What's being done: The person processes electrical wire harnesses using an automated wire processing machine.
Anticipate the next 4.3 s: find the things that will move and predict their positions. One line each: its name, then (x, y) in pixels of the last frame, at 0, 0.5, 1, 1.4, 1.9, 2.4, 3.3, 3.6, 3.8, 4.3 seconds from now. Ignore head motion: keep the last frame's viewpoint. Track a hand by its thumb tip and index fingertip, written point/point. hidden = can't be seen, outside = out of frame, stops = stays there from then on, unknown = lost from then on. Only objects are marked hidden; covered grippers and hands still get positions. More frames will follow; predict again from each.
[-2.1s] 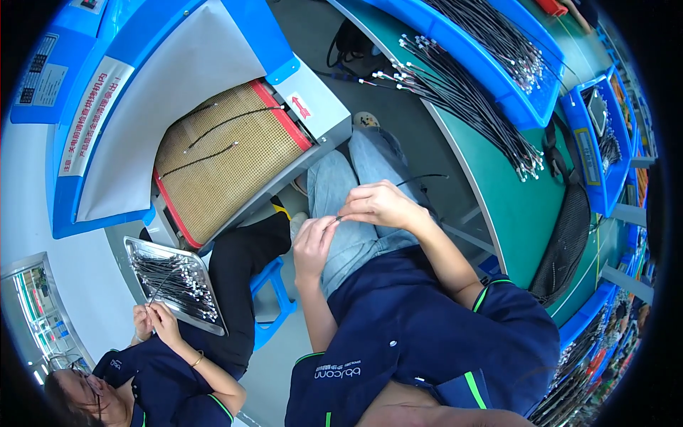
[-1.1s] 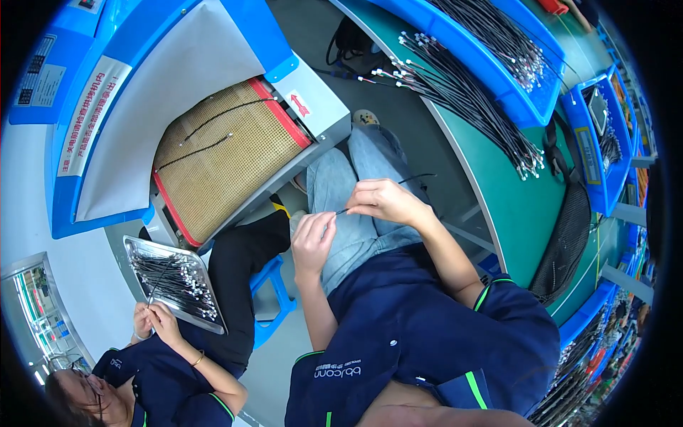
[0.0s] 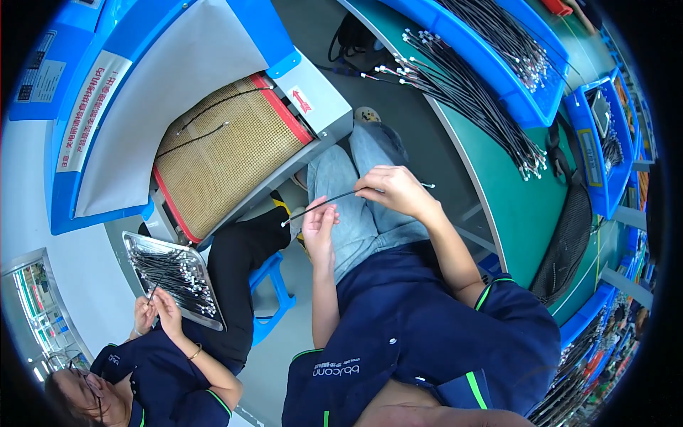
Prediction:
black cable with white connectors: (355, 192) (325, 191) (320, 194) (316, 195) (312, 198) (297, 202) (238, 183) (207, 177) (190, 175) (187, 167)
left hand: (328, 207)/(323, 196) (291, 212)/(290, 204) (286, 216)/(286, 207) unknown
right hand: (361, 194)/(361, 187) (376, 180)/(376, 174) (373, 178)/(374, 173) (373, 181)/(376, 176) (374, 185)/(374, 179) (352, 188)/(351, 176) (309, 165)/(311, 160) (263, 158)/(264, 153) (240, 155)/(242, 151) (232, 148)/(232, 142)

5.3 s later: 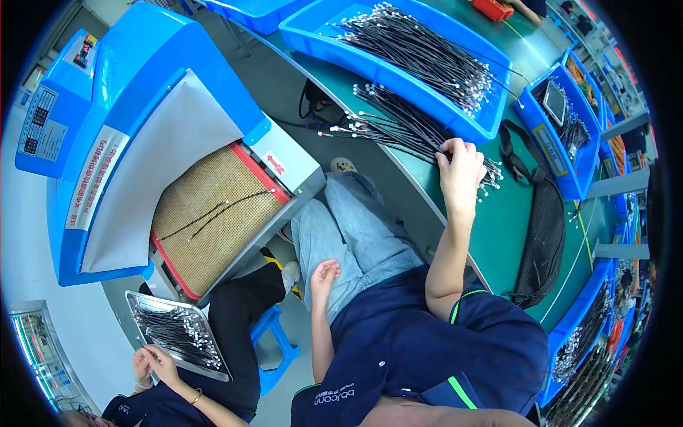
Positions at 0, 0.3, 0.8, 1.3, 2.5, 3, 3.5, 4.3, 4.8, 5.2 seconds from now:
black cable with white connectors: hidden (431, 134) (422, 137) (347, 213) (334, 229) (332, 233) (328, 236) (312, 237) (294, 242) (289, 243)
right hand: (439, 153)/(446, 148) (448, 146)/(453, 144) (450, 147)/(454, 141) (367, 213)/(364, 207) (310, 253)/(308, 248) (312, 252)/(313, 247) (317, 244)/(317, 239) (320, 236)/(319, 231) (328, 228)/(329, 223) (332, 222)/(329, 217)

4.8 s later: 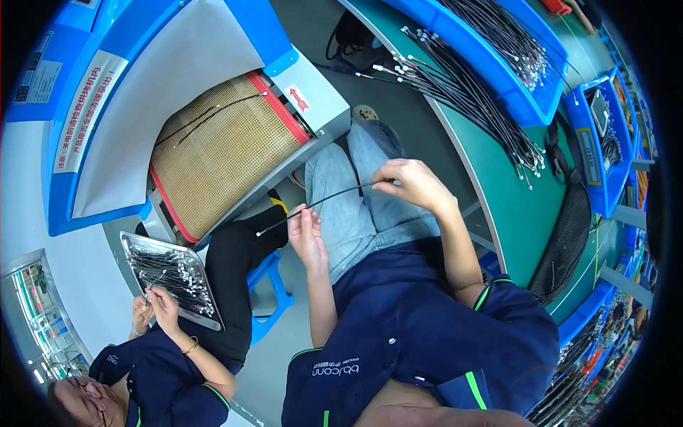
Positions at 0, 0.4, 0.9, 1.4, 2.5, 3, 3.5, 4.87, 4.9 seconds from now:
black cable with white connectors: (326, 199) (319, 199) (321, 197) (319, 198) (325, 202) (326, 202) (319, 202) (201, 160) (200, 159)
left hand: (305, 210)/(303, 202) (293, 214)/(292, 206) (294, 215)/(294, 209) (294, 216)/(293, 208) (298, 217)/(298, 210) (297, 220)/(297, 214) (291, 221)/(290, 213) (283, 230)/(282, 219) (282, 230)/(281, 219)
right hand: (377, 188)/(379, 181) (384, 181)/(381, 173) (384, 179)/(381, 171) (383, 176)/(383, 171) (390, 185)/(392, 180) (389, 190)/(392, 186) (385, 190)/(385, 180) (220, 154)/(222, 150) (219, 153)/(221, 148)

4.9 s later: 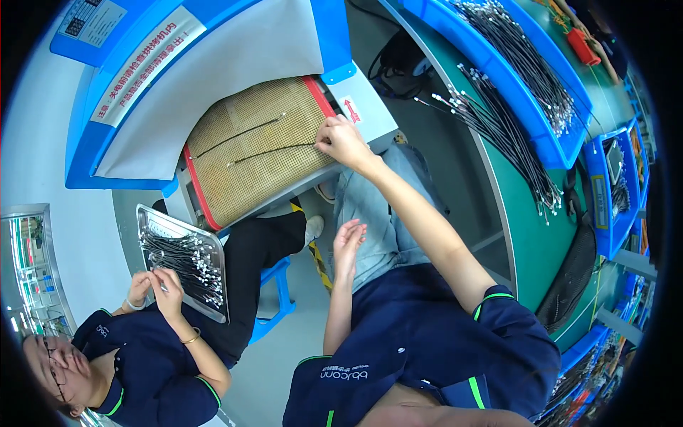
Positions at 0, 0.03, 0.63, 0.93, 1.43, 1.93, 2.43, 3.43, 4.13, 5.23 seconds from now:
black cable with white connectors: (279, 148) (277, 146) (329, 125) stops
black cable with white connectors: hidden hidden hidden hidden hidden (591, 149) (482, 208) (464, 209) (456, 210) (435, 202)
left hand: (358, 226)/(357, 218) (358, 227)/(356, 218) (386, 231)/(385, 222) (413, 236)/(412, 227) (424, 240)/(422, 232) (414, 230)/(411, 221) (409, 234)/(406, 223) (425, 223)/(424, 216) (418, 221)/(421, 217) (412, 210)/(408, 201)
right hand: (319, 146)/(321, 142) (317, 144)/(319, 140) (394, 123)/(397, 118) (545, 158)/(548, 153) (573, 178)/(580, 175) (595, 173)/(599, 169) (511, 213)/(507, 206) (443, 221)/(442, 215) (441, 221)/(439, 214) (439, 207)/(436, 200)

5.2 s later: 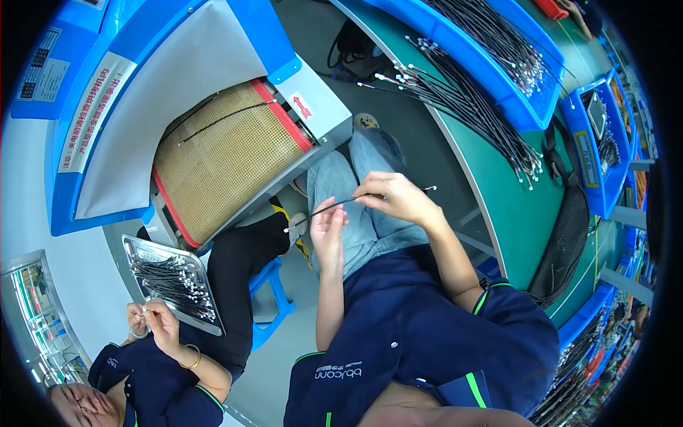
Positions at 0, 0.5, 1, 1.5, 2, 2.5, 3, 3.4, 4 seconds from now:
black cable with white connectors: (357, 196) (346, 203) (335, 201) (344, 200) (347, 201) (344, 201) (336, 202) (318, 204) (232, 196)
left hand: (337, 208)/(333, 198) (326, 212)/(325, 204) (309, 216)/(308, 210) (310, 217)/(308, 210) (312, 217)/(311, 211) (311, 218)/(311, 211) (305, 218)/(305, 211) (297, 216)/(297, 209) (296, 218)/(292, 209)
right hand: (362, 201)/(358, 194) (353, 207)/(353, 199) (386, 187)/(387, 183) (397, 183)/(397, 178) (399, 182)/(399, 177) (400, 185)/(402, 181) (399, 186)/(399, 174) (363, 195)/(363, 184) (287, 176)/(288, 170)

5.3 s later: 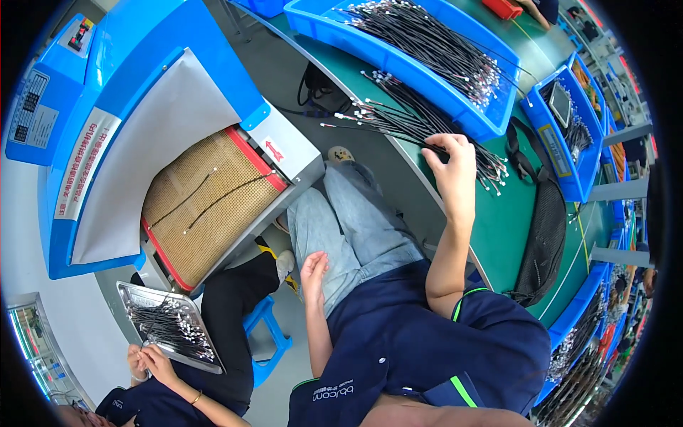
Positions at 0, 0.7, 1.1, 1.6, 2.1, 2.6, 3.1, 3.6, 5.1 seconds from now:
black cable with white connectors: (406, 139) (416, 138) (415, 138) (386, 169) (335, 220) (325, 218) (334, 225) (339, 229) (323, 232)
left hand: (323, 256)/(322, 250) (320, 257)/(319, 250) (317, 256)/(316, 250) (300, 251)/(294, 242) (288, 258)/(290, 257) (284, 259)/(284, 252) (301, 253)/(300, 248) (308, 254)/(308, 249) (293, 254)/(289, 252)
right hand: (426, 147)/(429, 139) (440, 149)/(445, 145) (442, 145)/(445, 144) (402, 174)/(399, 165) (350, 219)/(345, 211) (339, 212)/(333, 209) (322, 242)/(319, 236) (314, 251)/(312, 244) (322, 237)/(321, 230)

